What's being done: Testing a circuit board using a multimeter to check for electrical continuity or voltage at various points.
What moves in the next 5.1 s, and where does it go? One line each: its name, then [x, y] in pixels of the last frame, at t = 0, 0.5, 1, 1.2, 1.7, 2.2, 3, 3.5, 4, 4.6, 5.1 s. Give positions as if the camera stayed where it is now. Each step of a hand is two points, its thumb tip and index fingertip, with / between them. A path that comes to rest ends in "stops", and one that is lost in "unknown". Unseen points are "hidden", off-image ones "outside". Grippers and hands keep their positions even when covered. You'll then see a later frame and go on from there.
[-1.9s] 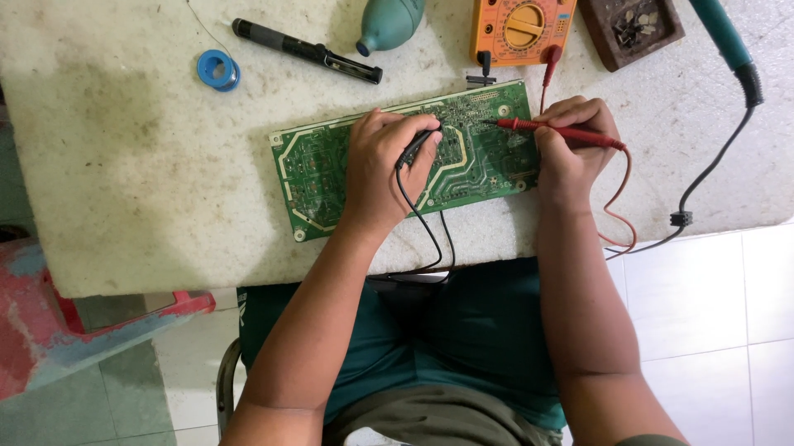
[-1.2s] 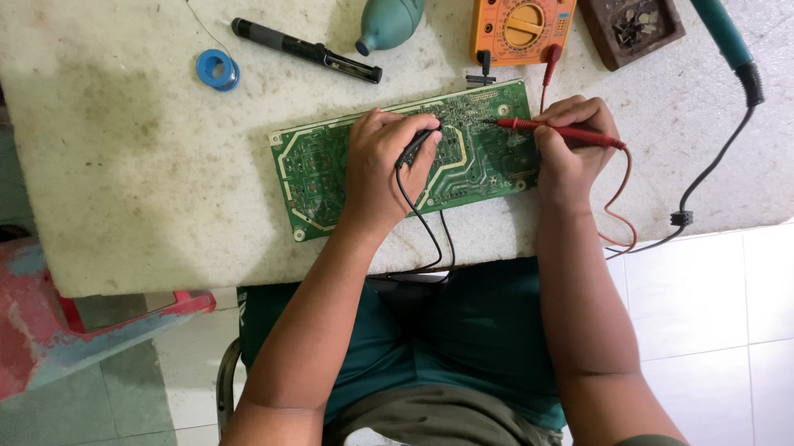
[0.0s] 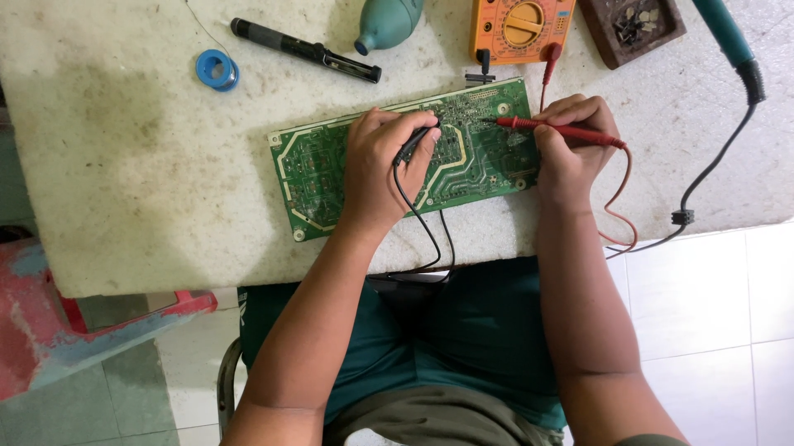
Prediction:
red multimeter probe: [557, 129] [557, 129] [547, 128] [547, 128] [546, 128] [547, 128] [546, 128] [546, 127] [546, 128] [568, 121] [596, 128]
right hand: [537, 125]/[555, 126] [540, 124]/[558, 127] [527, 123]/[547, 124] [528, 122]/[549, 124] [526, 122]/[546, 124] [527, 122]/[546, 124] [526, 121]/[547, 124] [527, 121]/[546, 123] [526, 121]/[545, 123] [552, 109]/[573, 118] [564, 122]/[587, 125]

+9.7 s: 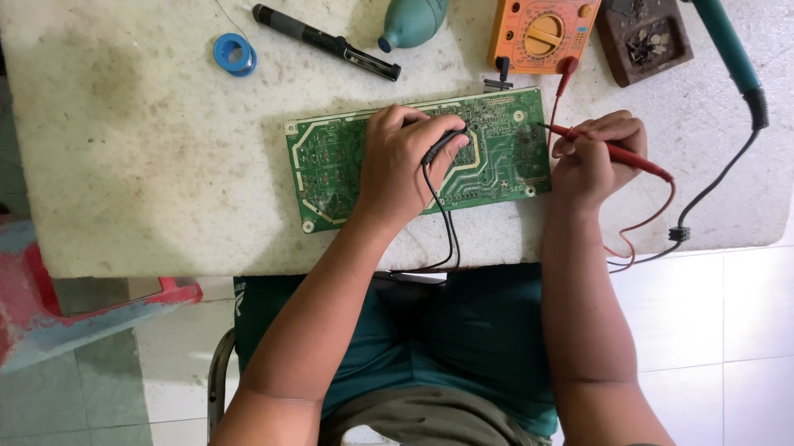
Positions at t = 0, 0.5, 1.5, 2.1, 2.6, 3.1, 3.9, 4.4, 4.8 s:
right hand: [580, 140]/[595, 144] [571, 137]/[587, 140] [570, 136]/[585, 139] [571, 135]/[585, 140] [570, 134]/[587, 140] [570, 134]/[588, 140] [564, 145]/[581, 145] stops

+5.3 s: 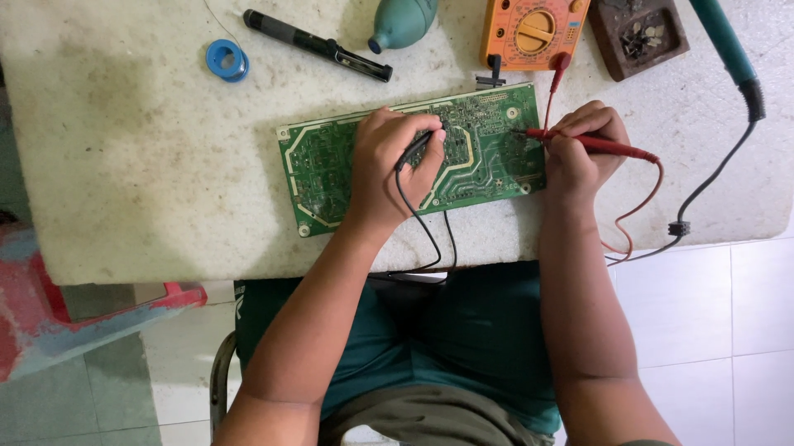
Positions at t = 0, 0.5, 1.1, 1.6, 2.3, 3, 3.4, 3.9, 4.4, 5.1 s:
red multimeter probe: [587, 142] [588, 142] [586, 142] [585, 143] hidden hidden hidden hidden [536, 296] [515, 159]
black multimeter probe: [417, 144] [411, 150] [412, 148] [413, 143] [410, 142] [409, 141] [408, 140] [406, 143] [391, 193] [379, 246]
left hand: [441, 133]/[440, 130] [430, 136]/[428, 136] [429, 134]/[427, 136] [428, 132]/[425, 134] [427, 132]/[423, 132] [428, 130]/[424, 132] [427, 132]/[423, 132] [426, 134]/[421, 135] [412, 188]/[410, 163] [396, 230]/[390, 220]
right hand: [554, 140]/[570, 139] [556, 144]/[570, 141] [553, 144]/[569, 139] [555, 142]/[572, 142] [748, 292]/[757, 293] [609, 227]/[595, 234] [604, 234]/[583, 245] outside [518, 300]/[512, 290] [488, 161]/[508, 160]

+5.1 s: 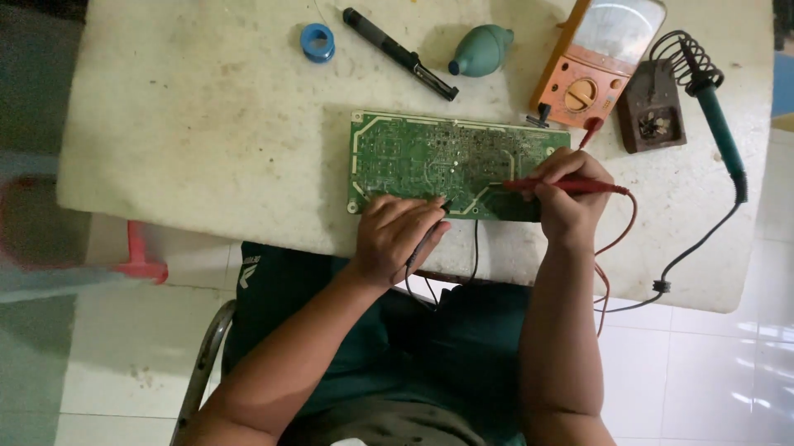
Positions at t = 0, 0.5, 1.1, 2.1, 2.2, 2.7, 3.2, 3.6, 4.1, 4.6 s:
black multimeter probe: [428, 233] [434, 231] [445, 240] [443, 176] [438, 166] stops
left hand: [447, 222]/[446, 210] [451, 225]/[450, 212] [463, 229]/[465, 218] [463, 178]/[465, 169] [459, 166]/[456, 160] [464, 172]/[457, 167] stops
right hand: [534, 183]/[551, 186] [520, 193]/[537, 195] [520, 190]/[537, 193] [520, 187]/[536, 188] [520, 188]/[536, 188] [517, 189]/[534, 188] [519, 188]/[534, 189] [517, 189]/[533, 189] [530, 184]/[549, 186] [520, 182]/[538, 184]

